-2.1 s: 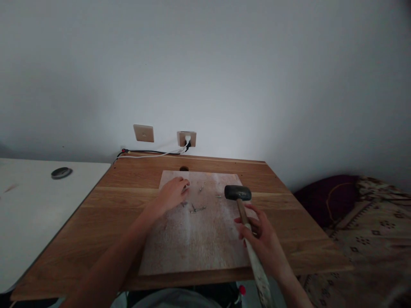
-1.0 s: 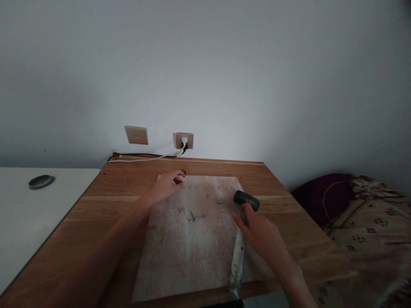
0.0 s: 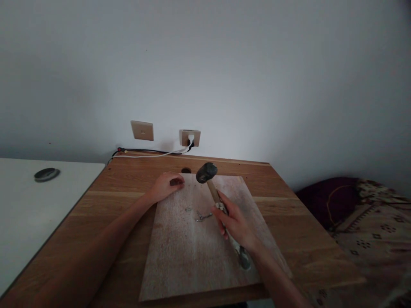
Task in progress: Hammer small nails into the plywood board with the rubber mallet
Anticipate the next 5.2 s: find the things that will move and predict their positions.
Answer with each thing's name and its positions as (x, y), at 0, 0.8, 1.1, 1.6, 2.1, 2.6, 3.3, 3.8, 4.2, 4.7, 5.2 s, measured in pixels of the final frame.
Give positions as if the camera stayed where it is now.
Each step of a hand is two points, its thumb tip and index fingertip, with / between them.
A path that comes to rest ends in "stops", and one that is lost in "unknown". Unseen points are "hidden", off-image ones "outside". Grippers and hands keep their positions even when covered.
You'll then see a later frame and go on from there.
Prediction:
rubber mallet with white-wrapped handle: (220, 208) (205, 206) (224, 204) (231, 211) (230, 212) (231, 214) (229, 216) (230, 217) (230, 216) (216, 205) (213, 206)
small metal nail: (188, 209) (188, 209) (189, 203) (191, 194) (189, 190) (188, 193) (187, 198) (186, 180) stops
left hand: (182, 185)/(183, 182) (181, 185)/(183, 173) (186, 202)/(185, 199) (187, 200)/(190, 201) (186, 192)/(193, 195) (182, 199)/(190, 200) (178, 205)/(181, 205) (188, 183)/(189, 185) (188, 183)/(191, 184) (187, 185)/(193, 176) (185, 185)/(191, 175)
right hand: (212, 206)/(210, 192) (196, 206)/(193, 191) (215, 202)/(214, 189) (222, 206)/(219, 195) (222, 209)/(219, 197) (223, 211)/(220, 200) (221, 213)/(220, 199) (223, 213)/(220, 202) (223, 213)/(220, 202) (209, 203)/(205, 189) (206, 205)/(202, 191)

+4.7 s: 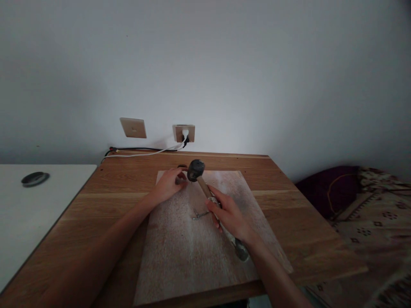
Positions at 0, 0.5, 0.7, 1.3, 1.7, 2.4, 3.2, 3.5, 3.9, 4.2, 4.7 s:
rubber mallet with white-wrapped handle: (213, 203) (210, 204) (222, 204) (244, 211) (235, 209) (224, 206) (215, 204) (238, 203) (241, 209) (243, 209) (232, 206)
small metal nail: hidden hidden hidden (201, 204) (192, 175) (193, 179) stops
small metal nail: hidden hidden hidden (216, 196) (216, 196) hidden hidden hidden (219, 195) (202, 175) (199, 179)
left hand: (183, 183)/(189, 173) (181, 183)/(187, 172) (184, 184)/(190, 175) (195, 204)/(198, 208) (190, 179)/(194, 178) (190, 182)/(194, 181) (190, 182)/(195, 174) (207, 195)/(211, 192) (217, 197)/(215, 199) (199, 180)/(204, 180) (196, 181)/(200, 181)
right hand: (205, 201)/(202, 186) (202, 203)/(198, 189) (214, 202)/(212, 188) (235, 206)/(232, 193) (227, 205)/(223, 192) (217, 204)/(213, 190) (209, 204)/(207, 188) (231, 200)/(228, 186) (235, 204)/(232, 192) (236, 204)/(233, 192) (224, 202)/(220, 192)

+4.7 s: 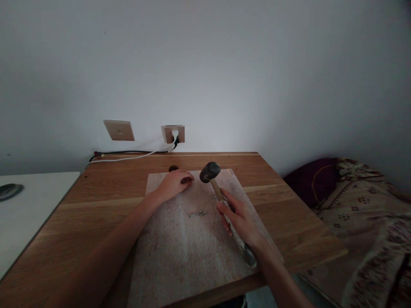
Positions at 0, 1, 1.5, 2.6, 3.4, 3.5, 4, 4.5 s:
rubber mallet with white-wrapped handle: (224, 205) (242, 202) (240, 206) (229, 205) (240, 208) stops
small metal nail: (217, 196) (219, 194) (198, 177) (199, 182) stops
small metal nail: hidden hidden hidden hidden hidden (203, 207) (210, 190) (208, 194)
left hand: (188, 183)/(193, 182) (213, 199)/(216, 197) (195, 181)/(199, 181) (192, 218)/(196, 212) (196, 207)/(198, 204) (202, 209)/(202, 207) (206, 201)/(208, 201) (199, 203)/(204, 200)
right hand: (216, 202)/(212, 191) (236, 197)/(232, 185) (234, 201)/(229, 189) (222, 202)/(219, 189) (235, 203)/(230, 191) (235, 204)/(230, 190) (239, 202)/(233, 191) (238, 203)/(233, 193)

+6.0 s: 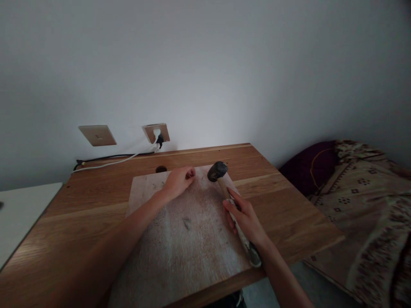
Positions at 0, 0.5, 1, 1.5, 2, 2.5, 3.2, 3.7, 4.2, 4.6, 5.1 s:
rubber mallet with white-wrapped handle: (230, 204) (226, 204) (217, 203) (230, 203) (233, 203) (232, 203) (224, 201) (236, 201) stops
small metal nail: (186, 225) (186, 225) (186, 225) (197, 218) (202, 173) (203, 175) hidden hidden hidden hidden hidden
small metal nail: (187, 219) (187, 219) (187, 219) (187, 219) (187, 219) (187, 219) (198, 195) (205, 180) (213, 171) stops
left hand: (193, 179)/(194, 178) (192, 180)/(196, 175) (185, 197)/(190, 190) (193, 221)/(196, 226) (201, 176)/(203, 176) (203, 178)/(204, 177) (188, 196)/(196, 193) (201, 184)/(206, 186) (208, 174)/(217, 168) (207, 175)/(216, 167) (210, 177)/(213, 168)
right hand: (223, 200)/(223, 187) (217, 200)/(214, 188) (209, 202)/(206, 188) (222, 200)/(221, 186) (226, 197)/(222, 188) (225, 198)/(224, 186) (217, 199)/(215, 186) (230, 196)/(229, 185) (229, 196)/(228, 186) (229, 196)/(227, 185) (227, 195)/(226, 183)

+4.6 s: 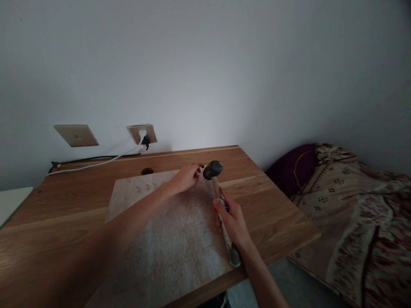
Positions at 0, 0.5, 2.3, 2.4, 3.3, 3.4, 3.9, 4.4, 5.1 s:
rubber mallet with white-wrapped handle: (220, 204) (219, 204) (199, 218) stops
pale plywood board: (163, 231) (163, 231) (168, 232) (170, 229) (230, 204) (217, 208) (177, 221) stops
small metal nail: (138, 188) (138, 188) (138, 188) (138, 188) (138, 188) (138, 188) (142, 180) (145, 173) hidden
small metal nail: hidden hidden (187, 183) (187, 183) (187, 183) (187, 183) (187, 183) (187, 183) (180, 176)
small metal nail: (200, 173) (198, 173) (195, 182) (195, 182) (195, 182) (195, 182) (195, 182) (195, 173) hidden
left hand: (195, 177)/(204, 169) (197, 179)/(201, 171) (89, 301)/(100, 273) (105, 292)/(109, 263) (212, 270)/(210, 241) (190, 268)/(190, 244) (134, 201)/(144, 192) (148, 175)/(147, 178) (157, 184)/(154, 185)
right hand: (214, 198)/(214, 188) (211, 197)/(213, 185) (213, 228)/(209, 217) (218, 235)/(216, 221) (278, 220)/(272, 206) (267, 227)/(263, 211) (213, 176)/(212, 177) (202, 173)/(198, 175) (186, 175)/(188, 176)

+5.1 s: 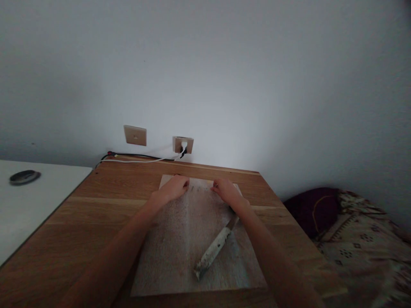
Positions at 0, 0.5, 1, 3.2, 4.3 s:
left hand: (188, 190)/(186, 190) (197, 173)/(195, 178) (191, 168)/(188, 176) (225, 187)/(228, 192) (157, 289)/(167, 276)
right hand: (213, 188)/(213, 189) (200, 178)/(195, 178) (205, 186)/(206, 189) (215, 190)/(203, 194) (242, 248)/(239, 231)

